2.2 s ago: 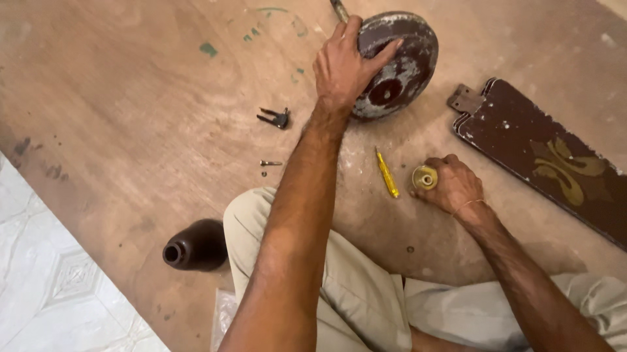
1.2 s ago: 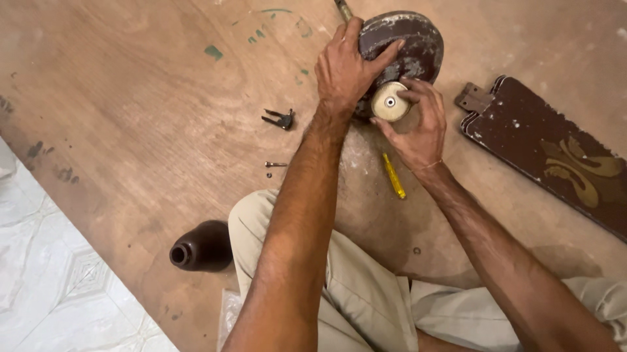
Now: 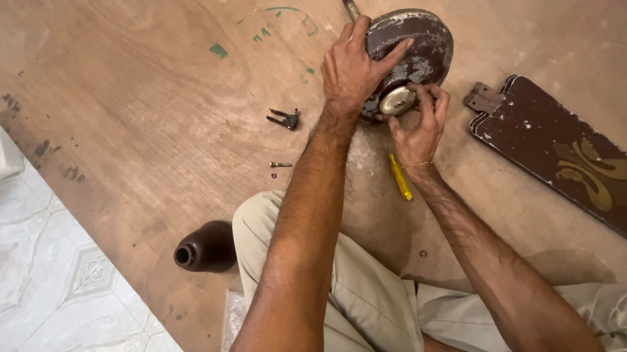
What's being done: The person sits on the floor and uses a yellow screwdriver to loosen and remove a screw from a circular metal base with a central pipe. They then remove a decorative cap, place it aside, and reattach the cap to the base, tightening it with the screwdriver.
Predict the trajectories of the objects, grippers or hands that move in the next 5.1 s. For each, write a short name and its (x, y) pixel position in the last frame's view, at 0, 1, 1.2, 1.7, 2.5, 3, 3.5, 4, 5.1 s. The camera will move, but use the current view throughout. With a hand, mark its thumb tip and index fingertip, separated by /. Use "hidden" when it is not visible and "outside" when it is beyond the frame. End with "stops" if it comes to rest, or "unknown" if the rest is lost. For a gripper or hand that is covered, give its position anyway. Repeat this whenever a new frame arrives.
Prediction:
round gold decorative cap: (397, 101) (401, 93) (401, 93) (400, 92) (403, 88) (406, 88) (401, 89) (402, 89) (405, 92)
left hand: (408, 43)/(367, 22) (411, 43)/(370, 19) (411, 42)/(370, 21) (413, 41)/(373, 20) (418, 38)/(375, 16) (418, 39)/(376, 10) (418, 37)/(375, 4) (423, 66)/(388, 5) (400, 88)/(388, 11)
right hand: (394, 119)/(410, 88) (383, 101)/(416, 86) (382, 95)/(414, 94) (392, 105)/(417, 84) (393, 96)/(418, 86) (394, 91)/(417, 93) (425, 68)/(387, 90) (424, 76)/(391, 106) (402, 109)/(421, 96)

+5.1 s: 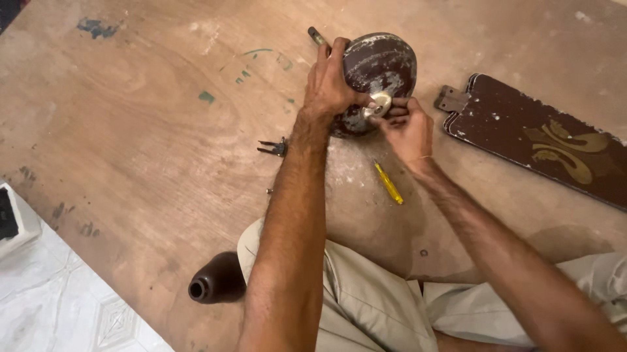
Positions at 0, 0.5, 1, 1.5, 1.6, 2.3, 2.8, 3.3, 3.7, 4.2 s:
small cap screw: hidden hidden hidden hidden hidden (387, 116) (382, 99) stops
left hand: (371, 103)/(346, 40) (374, 103)/(349, 35) (367, 112)/(346, 37) (365, 112)/(345, 39) (365, 112)/(346, 39) (363, 113)/(345, 41) (369, 111)/(349, 37) (368, 109)/(348, 38) stops
right hand: (378, 120)/(393, 107) (405, 173)/(403, 166) (407, 171)/(402, 165) (406, 168)/(404, 161) (403, 167)/(402, 160) (389, 120)/(384, 115) (382, 107)/(381, 102) (379, 107)/(381, 102) (380, 105)/(381, 101) (386, 105)/(385, 101)

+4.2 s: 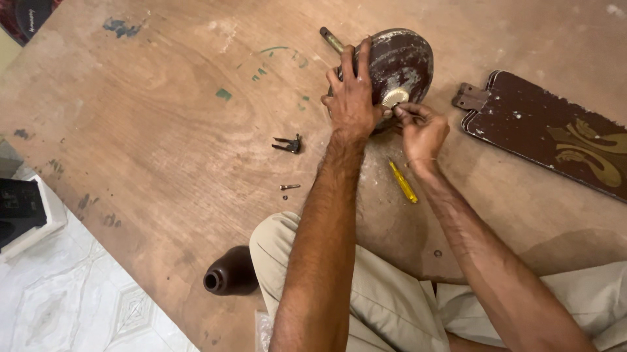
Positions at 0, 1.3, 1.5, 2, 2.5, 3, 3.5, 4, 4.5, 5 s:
yellow screwdriver: (403, 182) (403, 182) (403, 182) (403, 182) (403, 182) (403, 182) (403, 182) (402, 172) (405, 137) (406, 133)
right hand: (402, 109)/(401, 105) (398, 108)/(401, 107) (398, 107)/(401, 108) (397, 108)/(402, 112) (401, 111)/(392, 112) (399, 108)/(393, 116) (404, 148)/(404, 145) (403, 183)/(408, 173) (402, 142)/(410, 142) (406, 143)/(415, 137)

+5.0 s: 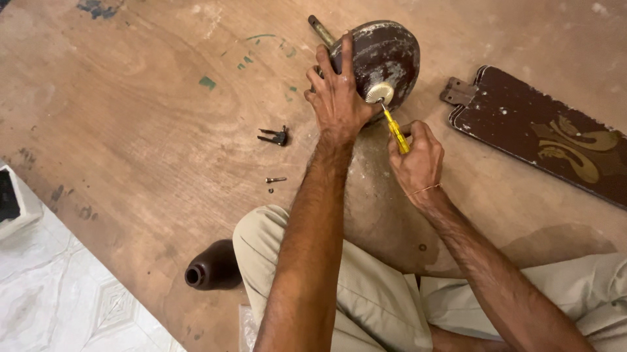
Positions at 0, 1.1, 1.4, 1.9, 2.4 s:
right hand: (395, 138)/(403, 133) (396, 122)/(397, 129) (401, 117)/(388, 132) (393, 127)/(399, 128) (400, 119)/(400, 126)

